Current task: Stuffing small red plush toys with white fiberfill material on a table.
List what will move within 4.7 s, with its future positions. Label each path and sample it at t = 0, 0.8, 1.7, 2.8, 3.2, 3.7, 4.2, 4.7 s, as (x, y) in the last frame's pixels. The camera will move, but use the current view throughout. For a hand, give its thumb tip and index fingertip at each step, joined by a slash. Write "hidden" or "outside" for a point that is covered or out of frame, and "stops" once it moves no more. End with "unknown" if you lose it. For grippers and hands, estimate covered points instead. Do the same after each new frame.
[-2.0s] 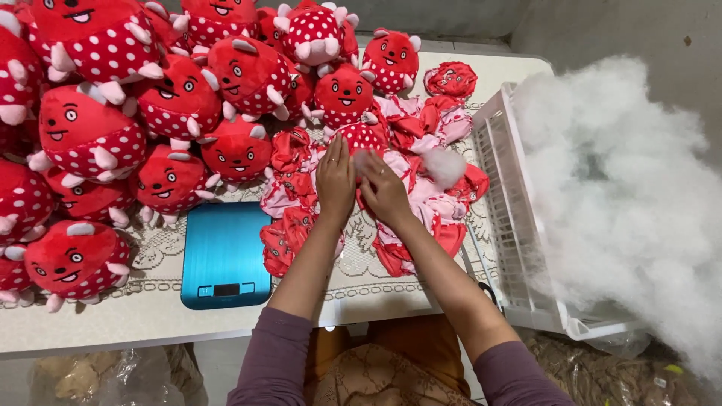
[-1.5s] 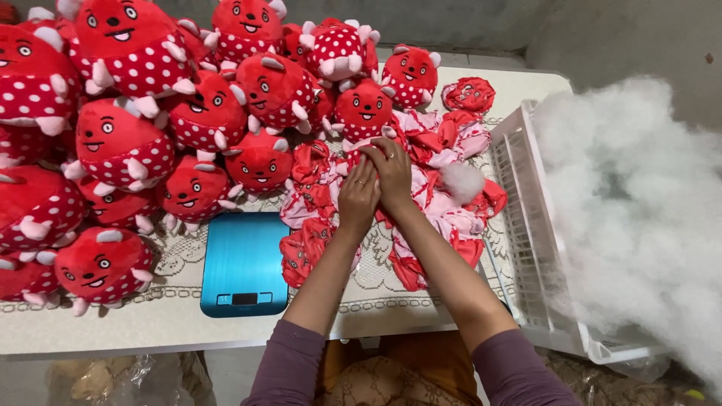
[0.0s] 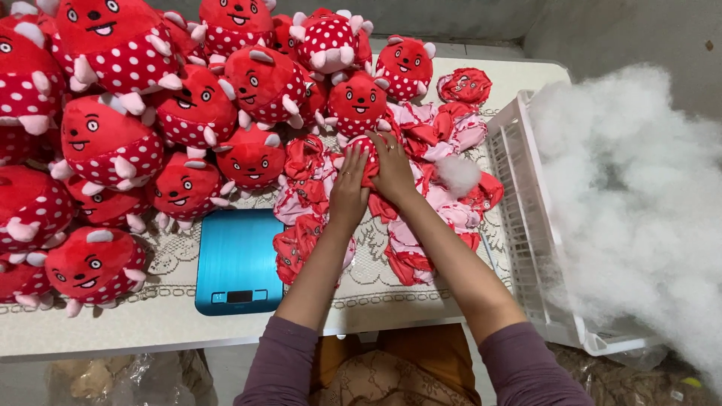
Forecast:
white fiberfill ball: (458, 175) (458, 175) (458, 175) (450, 168) (433, 172) (452, 168) (456, 176) (456, 176)
small white fiberfill tuft: hidden hidden hidden hidden hidden (415, 172) (401, 173) (378, 161)
left hand: (368, 175)/(368, 151) (359, 182)/(363, 161) (361, 180)/(368, 154) (382, 180)/(383, 156) (418, 166)/(435, 142) (406, 169)/(406, 169) (390, 178)/(392, 162) (364, 170)/(360, 148)
right hand: (381, 177)/(366, 131) (363, 151)/(355, 149) (382, 177)/(374, 147) (434, 183)/(453, 142) (433, 171)/(434, 148) (457, 163)/(462, 160) (412, 172)/(414, 146) (377, 167)/(375, 153)

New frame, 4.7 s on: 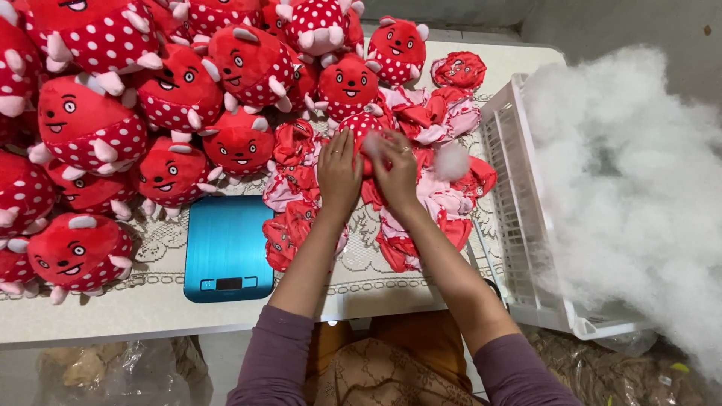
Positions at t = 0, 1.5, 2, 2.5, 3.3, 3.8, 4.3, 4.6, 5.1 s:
left hand: (358, 156)/(354, 132) (371, 168)/(367, 140) (365, 168)/(365, 136) (369, 164)/(355, 135) (353, 162)/(361, 154) (362, 164)/(351, 134) (352, 167)/(364, 141) stops
right hand: (371, 152)/(369, 138) (368, 148)/(355, 122) (376, 161)/(363, 116) (372, 161)/(368, 138) (376, 164)/(375, 148) (368, 167)/(374, 160) (359, 142)/(358, 116) (361, 137)/(353, 123) (377, 145)/(366, 138)

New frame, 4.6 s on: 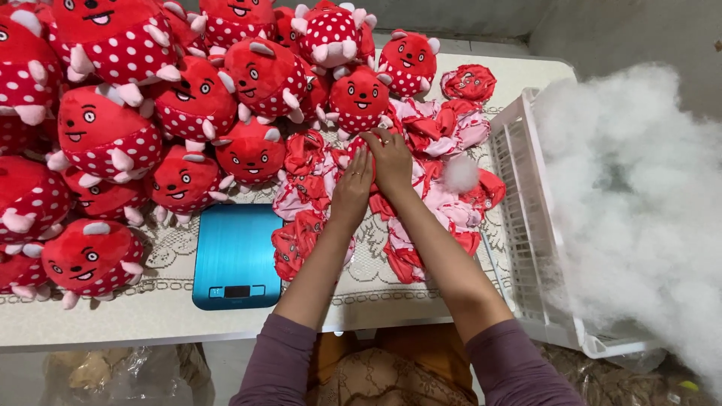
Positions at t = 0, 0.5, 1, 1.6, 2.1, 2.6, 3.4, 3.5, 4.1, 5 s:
right hand: (369, 148)/(362, 134) (386, 156)/(375, 149) (373, 151)/(369, 142) (382, 163)/(365, 140) (388, 166)/(390, 140) (381, 178)/(375, 143) (386, 170)/(382, 167) (386, 171)/(384, 172) (375, 168)/(382, 161) (388, 165)/(373, 147)

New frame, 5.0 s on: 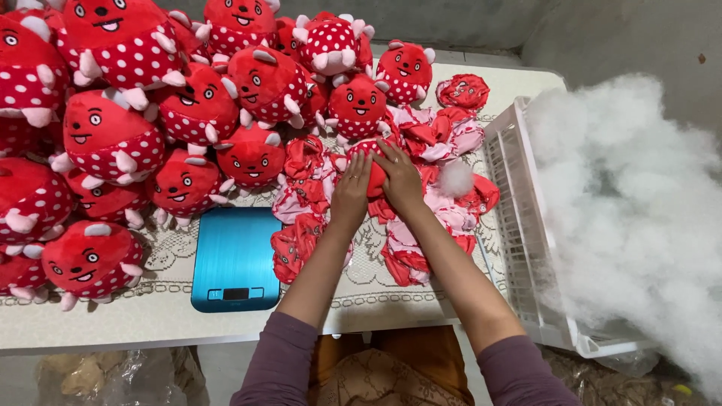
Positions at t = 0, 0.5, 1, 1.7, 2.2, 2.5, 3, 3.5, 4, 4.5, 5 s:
white fiberfill ball: (455, 179) (455, 179) (455, 179) (455, 179) (455, 179) (455, 179) (455, 179) (455, 179) (455, 179) (443, 171) (429, 175)
left hand: (358, 182)/(372, 156) (359, 186)/(368, 158) (362, 180)/(372, 157) (361, 179)/(365, 157) (361, 175)/(370, 166) (364, 176)/(370, 169) (370, 178)/(372, 164) (356, 175)/(364, 162) (368, 176)/(375, 157) (407, 179)/(417, 156) (421, 169)/(427, 160)
right hand: (387, 171)/(372, 153) (374, 156)/(359, 137) (374, 168)/(379, 136) (378, 175)/(375, 153) (380, 180)/(381, 180) (378, 177)/(374, 159) (375, 176)/(375, 172) (374, 175)/(372, 160) (380, 182)/(377, 161) (444, 189)/(450, 151) (432, 175)/(431, 149)

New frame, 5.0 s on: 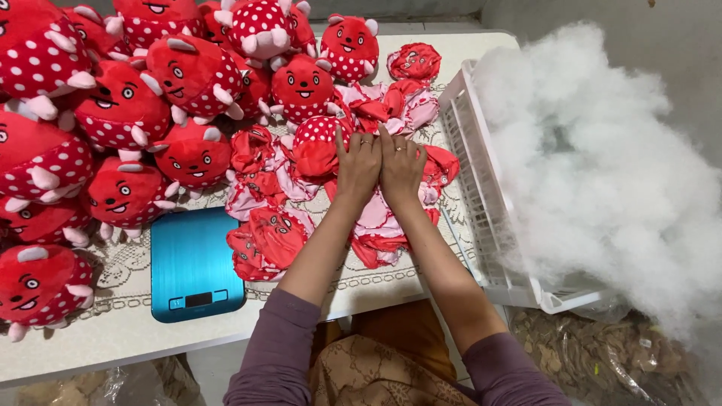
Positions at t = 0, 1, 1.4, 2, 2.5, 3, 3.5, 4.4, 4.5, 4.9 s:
white fiberfill ball: (386, 152) (407, 153) stops
small white fiberfill tuft: hidden (353, 160) (329, 146) hidden hidden hidden hidden hidden hidden hidden
left hand: (376, 147)/(381, 137) (348, 160)/(345, 146) (319, 160)/(309, 129) (324, 159)/(316, 136) (321, 168)/(320, 138) (315, 171)/(314, 136) (314, 165)/(322, 136) (310, 162)/(317, 139) stops
right hand: (388, 151)/(381, 125) (352, 160)/(343, 142) (327, 146)/(326, 134) (328, 155)/(329, 145) (318, 135)/(311, 121) (323, 143)/(318, 119) (319, 134)/(310, 115) (319, 125)/(314, 128) (318, 124)/(313, 127) (330, 163)/(320, 133)

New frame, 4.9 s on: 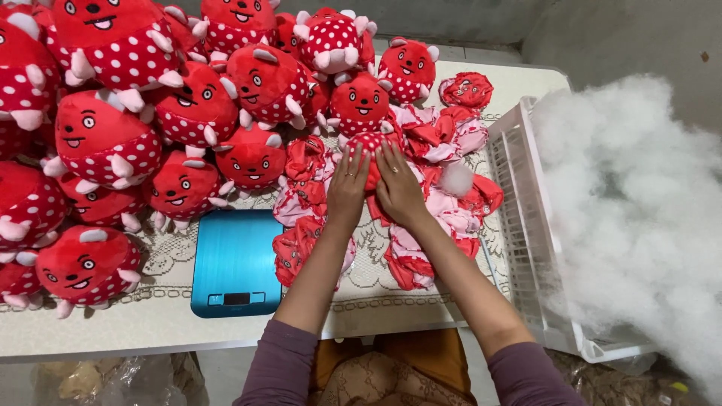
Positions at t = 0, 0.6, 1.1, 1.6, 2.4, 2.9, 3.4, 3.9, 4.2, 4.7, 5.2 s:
white fiberfill ball: (456, 179) (456, 179) (456, 179) (456, 179) (456, 179) (456, 179) (456, 179) (456, 179) (460, 170) (428, 166) (421, 170)
left hand: (359, 175)/(370, 153) (360, 178)/(366, 158) (355, 172)/(364, 160) (365, 174)/(371, 153) (358, 175)/(365, 156) (363, 172)/(371, 156) (366, 173)/(374, 154) (372, 184)/(375, 155) (390, 175)/(389, 145) (413, 170)/(417, 162) (411, 165)/(426, 150)
right hand: (380, 180)/(375, 150) (373, 167)/(368, 162) (371, 178)/(366, 162) (382, 171)/(372, 163) (374, 171)/(374, 157) (379, 170)/(375, 166) (379, 172)/(375, 172) (378, 190)/(372, 168) (446, 184)/(457, 151) (424, 175)/(426, 151) (416, 177)/(424, 156)

